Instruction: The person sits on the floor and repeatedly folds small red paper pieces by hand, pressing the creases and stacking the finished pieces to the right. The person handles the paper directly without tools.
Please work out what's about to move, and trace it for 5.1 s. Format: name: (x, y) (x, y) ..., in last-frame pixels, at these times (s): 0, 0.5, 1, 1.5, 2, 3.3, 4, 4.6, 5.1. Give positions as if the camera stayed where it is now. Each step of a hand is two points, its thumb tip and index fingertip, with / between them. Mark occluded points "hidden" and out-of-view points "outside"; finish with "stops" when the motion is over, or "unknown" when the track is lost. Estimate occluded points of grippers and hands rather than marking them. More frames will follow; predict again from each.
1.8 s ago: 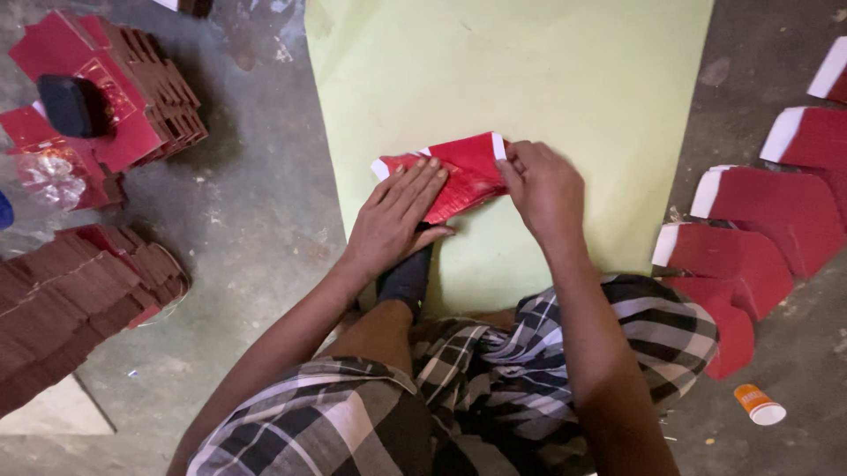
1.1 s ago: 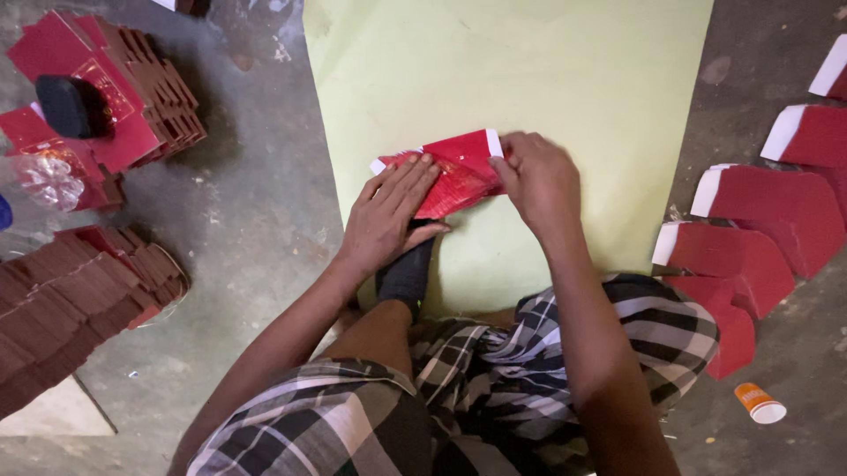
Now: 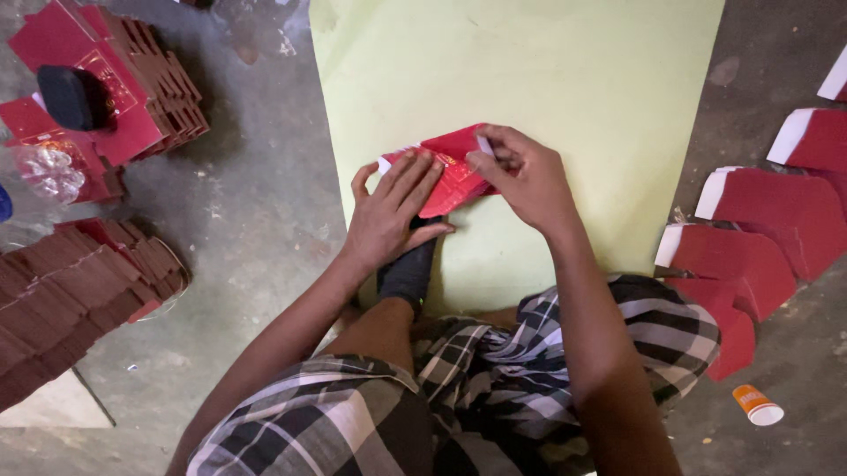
left hand: (449, 230)/(434, 162) (447, 226)/(429, 161) (445, 228)/(431, 164) (442, 227)/(425, 164) (440, 225)/(421, 162) (443, 227)/(424, 166) (438, 229)/(418, 167) stops
right hand: (473, 157)/(481, 139) (471, 160)/(474, 142) (475, 152)/(486, 134) (472, 156)/(483, 138) (472, 154)/(486, 140) (457, 159)/(468, 137) (449, 162)/(461, 136) (450, 159)/(465, 135) (458, 161)/(466, 136)

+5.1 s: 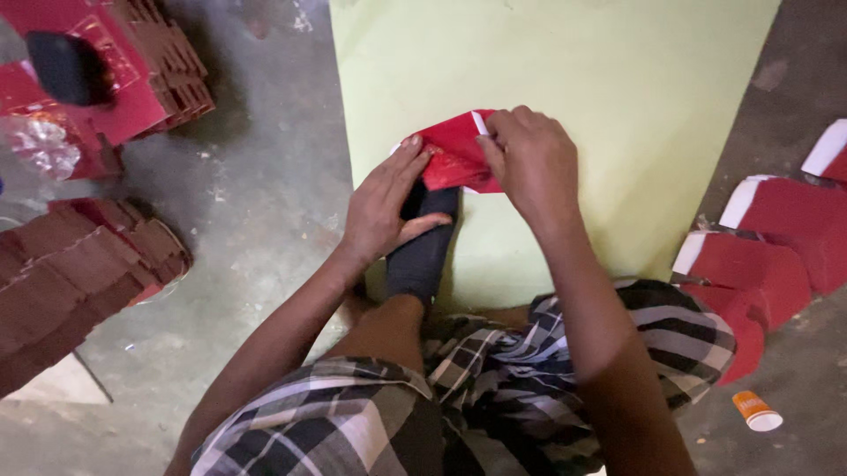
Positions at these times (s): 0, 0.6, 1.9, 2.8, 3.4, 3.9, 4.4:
fanned stack of red paper pieces: (455, 152) (444, 147) (494, 149) (500, 153) (483, 153) (468, 183) (459, 199)
left hand: (447, 216)/(425, 149) (445, 214)/(420, 148) (466, 149)/(456, 101) (500, 165)/(493, 107) (383, 13)/(371, 4) outside outside
right hand: (474, 144)/(485, 118) (462, 149)/(474, 122) (457, 182)/(477, 141) (640, 168)/(618, 178) (553, 179)/(554, 177) (551, 162)/(551, 177) (544, 157)/(544, 174)

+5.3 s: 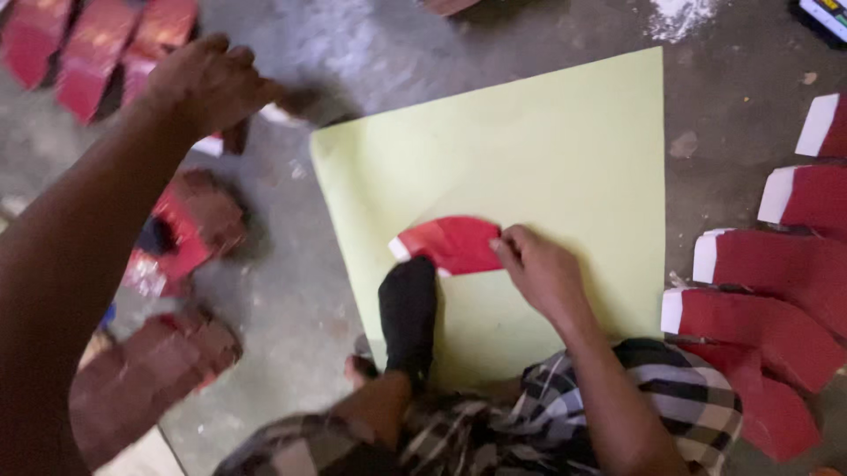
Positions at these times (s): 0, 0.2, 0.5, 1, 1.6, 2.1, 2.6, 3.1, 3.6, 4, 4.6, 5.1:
fanned stack of red paper pieces: (453, 246) (462, 255) (450, 288) stops
bundle of red paper pieces with white tabs: (269, 106) (296, 159) (415, 391) (383, 453) (335, 474) (317, 398) (348, 258) (320, 257) outside outside outside outside
left hand: (247, 112)/(261, 96) (294, 159)/(278, 145) (414, 352)/(417, 325) (387, 385)/(401, 351) (358, 377)/(374, 341) (336, 351)/(368, 327) (362, 250)/(353, 241) (349, 242)/(349, 230) (317, 390)/(346, 341) outside/(302, 473) outside outside
right hand: (497, 243)/(507, 242) (502, 258)/(510, 249) (455, 352)/(453, 328) (435, 384)/(431, 370) (404, 396)/(403, 379) (400, 329)/(400, 311) (374, 294)/(398, 277) (368, 260)/(407, 212) (363, 369)/(381, 351) outside/(337, 429) outside/(338, 457) outside

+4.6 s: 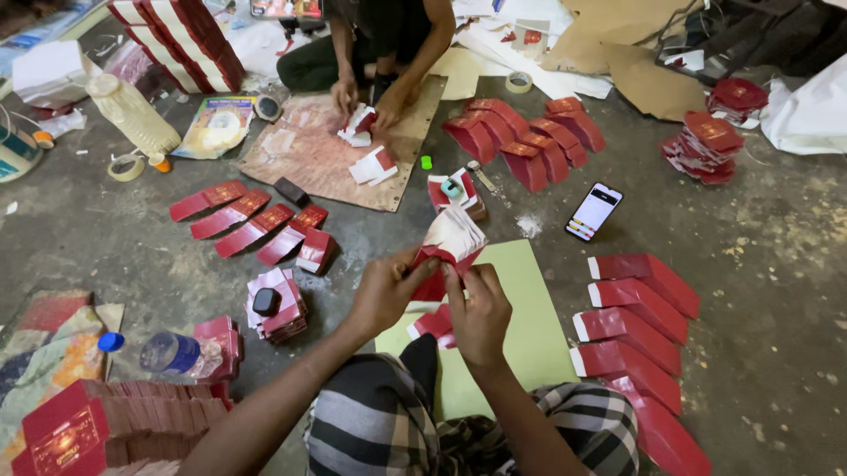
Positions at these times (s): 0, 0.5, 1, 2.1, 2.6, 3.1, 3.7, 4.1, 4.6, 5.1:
bundle of red paper pieces with white tabs: (443, 255) (464, 250) (460, 258) (452, 248) (453, 271) (449, 279) (455, 276) (452, 305) (427, 369) (437, 369)
left hand: (436, 267)/(440, 254) (440, 279)/(446, 244) (440, 278)/(444, 247) (430, 266)/(440, 257) (439, 283)/(449, 276) (429, 293)/(442, 279) (436, 300)/(446, 286) (430, 322)/(436, 312) (406, 369)/(408, 368) (414, 368)/(409, 365)
right hand: (451, 273)/(459, 275) (466, 261)/(464, 263) (465, 263)/(462, 272) (452, 264)/(456, 269) (454, 270)/(456, 271) (463, 286)/(457, 278) (452, 289)/(452, 285) (449, 315)/(450, 315) (470, 371)/(467, 356) (471, 376)/(465, 370)

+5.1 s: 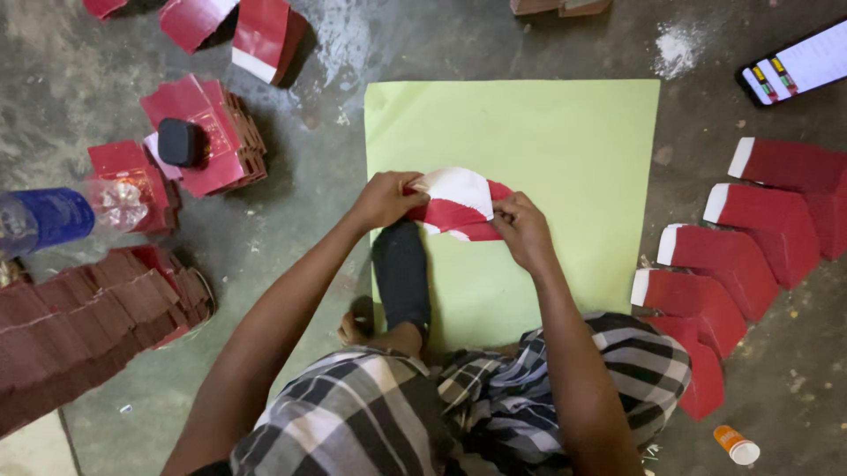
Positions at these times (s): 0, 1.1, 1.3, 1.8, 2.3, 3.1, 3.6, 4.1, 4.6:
left hand: (426, 197)/(419, 189) (435, 251)/(436, 203) (435, 252)/(434, 202) (430, 249)/(433, 208) (428, 247)/(433, 202) (436, 250)/(430, 198) (435, 248)/(428, 202) (435, 251)/(435, 203) (436, 247)/(426, 195)
right hand: (493, 218)/(488, 209) (481, 201)/(487, 192) (480, 194)/(481, 188) (469, 208)/(478, 186) (477, 194)/(480, 184) (470, 198)/(476, 191) (470, 202)/(477, 187) (476, 199)/(482, 197) (474, 198)/(484, 183)

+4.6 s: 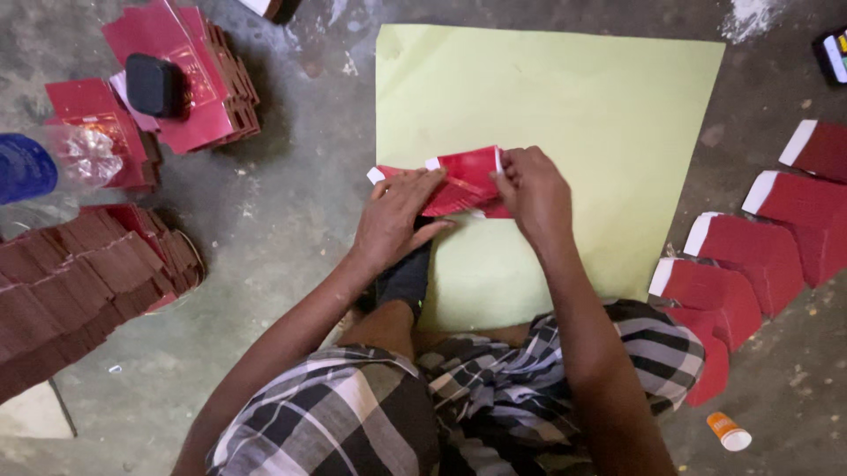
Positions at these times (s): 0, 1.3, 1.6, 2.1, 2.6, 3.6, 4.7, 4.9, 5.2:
left hand: (449, 229)/(441, 171) (446, 223)/(447, 173) (444, 222)/(442, 172) (442, 224)/(442, 177) (440, 225)/(444, 178) (450, 212)/(442, 149) (435, 178)/(440, 161) (432, 183)/(437, 161) (433, 208)/(436, 172)
right hand: (495, 174)/(508, 157) (488, 170)/(497, 160) (485, 165)/(489, 151) (486, 168)/(493, 158) (488, 167)/(496, 153) (502, 160)/(496, 152) (504, 181)/(498, 162) (500, 185)/(500, 165) (505, 170)/(502, 157)

